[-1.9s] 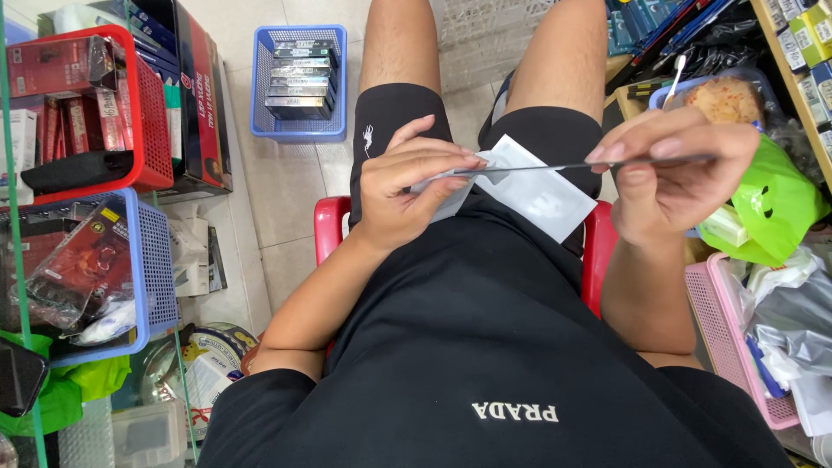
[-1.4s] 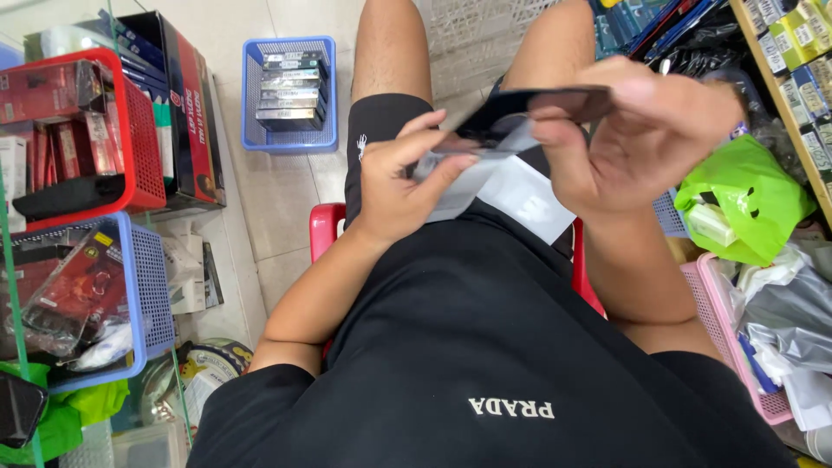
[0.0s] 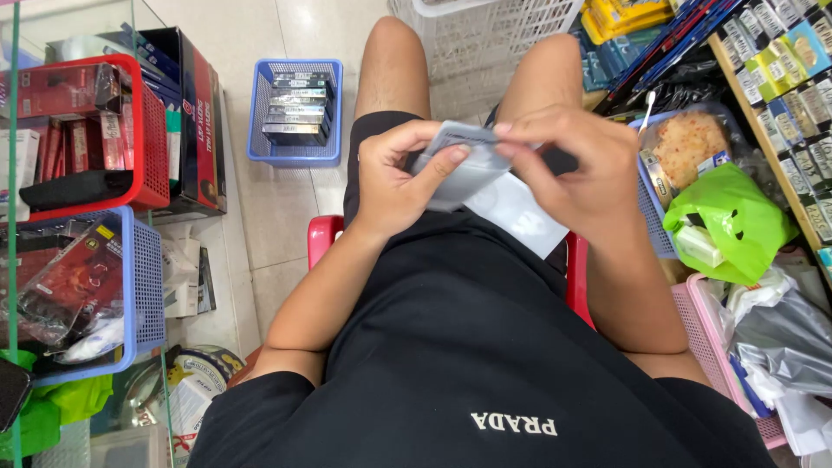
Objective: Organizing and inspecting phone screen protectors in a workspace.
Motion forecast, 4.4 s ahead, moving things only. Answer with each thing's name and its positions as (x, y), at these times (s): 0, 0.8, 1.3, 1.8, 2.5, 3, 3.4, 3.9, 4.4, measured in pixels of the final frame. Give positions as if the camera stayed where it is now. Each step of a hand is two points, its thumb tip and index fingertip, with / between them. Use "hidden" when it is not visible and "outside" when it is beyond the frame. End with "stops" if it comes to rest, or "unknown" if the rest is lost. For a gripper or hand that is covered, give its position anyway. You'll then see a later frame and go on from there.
translucent white protector sleeve: (462, 164) (482, 121) (546, 83) (602, 48) (576, 142) (570, 186) (567, 188) (531, 146) (502, 144)
dark holographic screen protector box: hidden hidden hidden hidden (459, 131) (456, 166) (466, 160) (461, 151) (465, 150)
left hand: (462, 154)/(462, 137) (476, 101)/(480, 91) unknown
right hand: (501, 145)/(511, 131) (498, 128)/(507, 96) (577, 77)/(604, 59) (630, 45)/(647, 37) (608, 174)/(676, 136) (594, 227)/(676, 199) (586, 215)/(638, 180) (542, 159)/(572, 132) (496, 190)/(518, 143)

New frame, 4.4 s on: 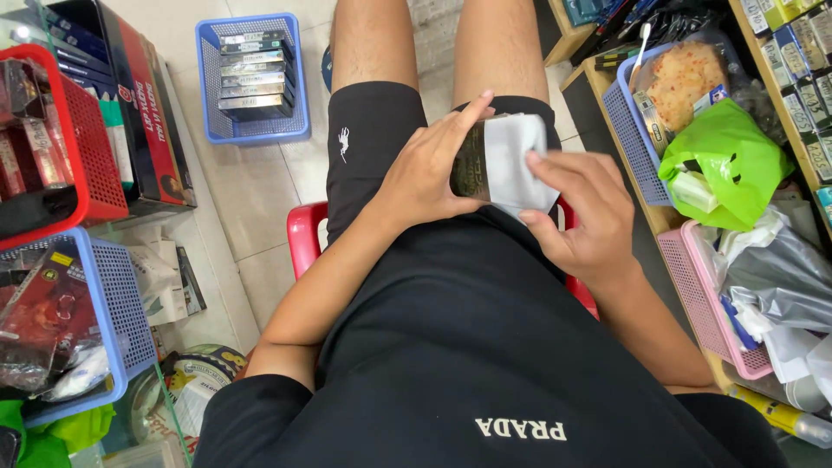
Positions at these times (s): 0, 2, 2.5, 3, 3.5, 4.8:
translucent white protector sleeve: hidden (459, 57) (409, 65) (442, 179) (450, 197) (444, 146)
right hand: (512, 208)/(535, 160) (458, 32)/(464, 17) (469, 51)/(456, 44) (497, 125)/(510, 100) (495, 176)/(513, 156) (534, 96)/(541, 78)

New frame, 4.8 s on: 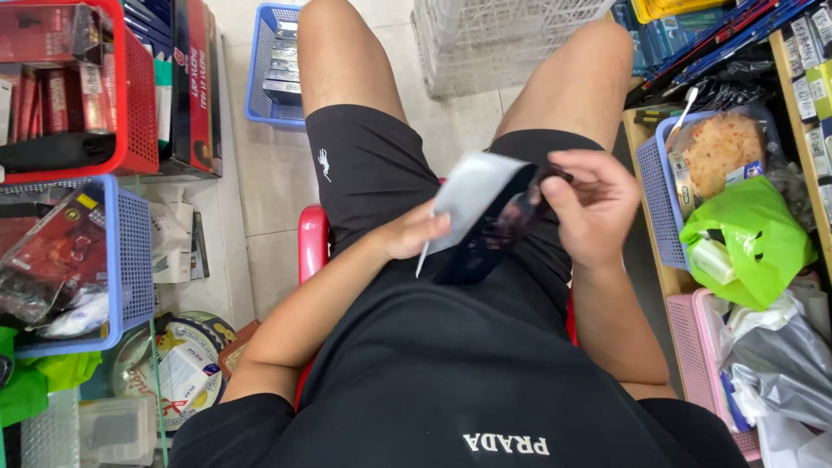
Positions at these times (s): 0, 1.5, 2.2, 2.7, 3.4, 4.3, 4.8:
translucent white protector sleeve: (468, 198) (425, 151) (458, 194) (455, 188) (460, 198) (456, 202) (465, 194)
black glass screen protector: (497, 226) (461, 154) (535, 210) (486, 244) (526, 222) (503, 236) (516, 225)
left hand: (439, 215)/(492, 197) (407, 164)/(480, 179) (442, 186)/(446, 178) (440, 189)/(439, 183) (436, 198)/(435, 185) (439, 196)/(431, 189) (434, 199)/(423, 184)
right hand: (560, 176)/(569, 161) (486, 196)/(452, 116) (539, 203)/(541, 189) (492, 249)/(490, 233) (539, 219)/(530, 203) (504, 248)/(495, 222) (519, 238)/(503, 217)

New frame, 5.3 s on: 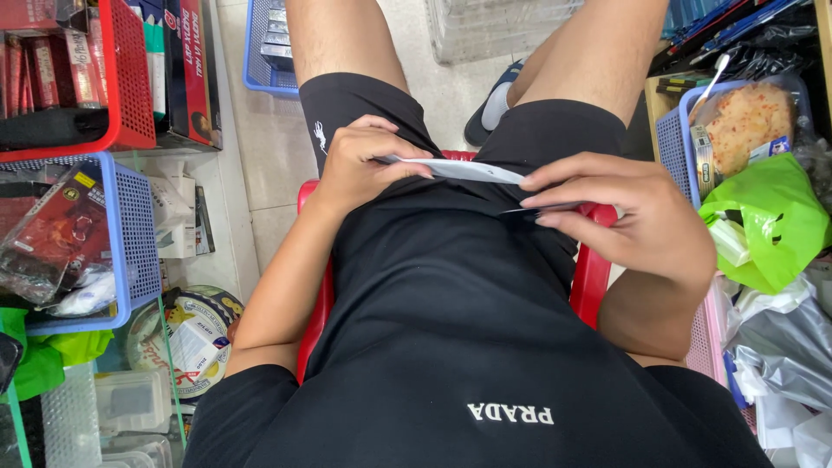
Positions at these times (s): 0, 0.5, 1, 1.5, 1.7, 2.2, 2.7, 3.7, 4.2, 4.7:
translucent white protector sleeve: (458, 170) (458, 175) (480, 170) (475, 190) (473, 192) (466, 179) (468, 191) (483, 206) (479, 230) (460, 247)
black glass screen protector: (549, 211) (555, 196) (586, 185) (556, 203) (567, 201) (695, 176) (699, 173) (614, 197) (617, 181) (521, 203)
left hand: (428, 168)/(420, 160) (433, 174)/(423, 165) (425, 168)/(421, 158) (456, 197)/(463, 181) (458, 201)/(465, 181) (458, 188)/(452, 180) (451, 195)/(457, 182) (455, 202)/(456, 189) (463, 207)/(463, 199) (466, 205)/(469, 190)
right hand: (548, 214)/(534, 197) (535, 205)/(523, 183) (595, 192)/(583, 168) (546, 212)/(530, 194) (558, 208)/(547, 186) (783, 179)/(787, 168) (798, 207)/(813, 188) (691, 202)/(763, 178) (680, 171)/(746, 170) (534, 189)/(570, 157)

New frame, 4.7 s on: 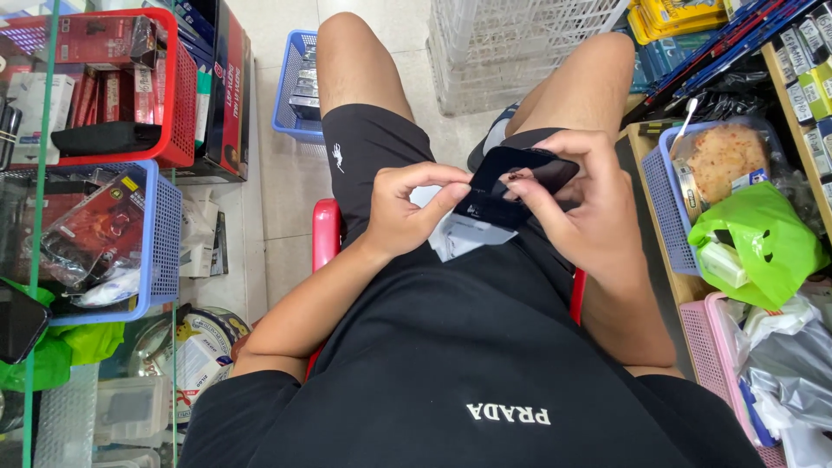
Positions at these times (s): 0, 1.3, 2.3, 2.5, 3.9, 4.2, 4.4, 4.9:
translucent white protector sleeve: (462, 229) (476, 171) (506, 131) (488, 142) (536, 58) (544, 70) (557, 66) (570, 60)
black glass screen protector: (514, 186) (478, 165) (509, 129) (492, 138) hidden hidden hidden hidden
left hand: (466, 191)/(469, 178) (458, 175)/(459, 157) (447, 171)/(439, 116) (448, 169)/(438, 116) outside unknown
right hand: (524, 174)/(552, 143) (517, 155)/(529, 137) (565, 109)/(598, 87) (541, 129)/(564, 103) (548, 53)/(552, 47) (571, 66)/(582, 52) (586, 56)/(599, 45) (597, 56)/(614, 41)

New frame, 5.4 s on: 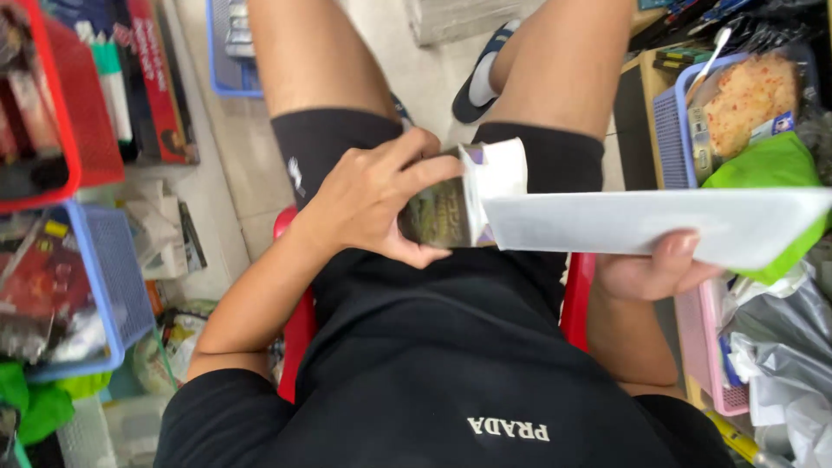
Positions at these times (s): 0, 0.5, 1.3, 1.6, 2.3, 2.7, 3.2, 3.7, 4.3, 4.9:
translucent white protector sleeve: (650, 224) (612, 234) (563, 238) (555, 237) (516, 262) (495, 280) (460, 271) hidden hidden hidden
dark holographic screen protector box: (452, 202) (418, 281) (385, 247) (388, 249) (407, 260) (400, 260) (388, 258) (397, 258) (400, 247) (406, 237)
left hand: (445, 242)/(458, 160) (425, 316)/(426, 259) (425, 274)/(370, 261) (402, 288)/(375, 266) (381, 291)/(397, 273) (374, 284)/(371, 272) (393, 280)/(381, 231) (387, 270)/(378, 229) (397, 257)/(390, 247) (412, 263)/(401, 252)
right hand: (687, 240)/(760, 200) (643, 261)/(672, 233) (589, 269)/(633, 218) (582, 265)/(627, 219) (547, 279)/(566, 246) (523, 286)/(568, 274) (451, 279)/(471, 254) (427, 305)/(417, 276) (445, 265)/(449, 243) (441, 256)/(433, 245)

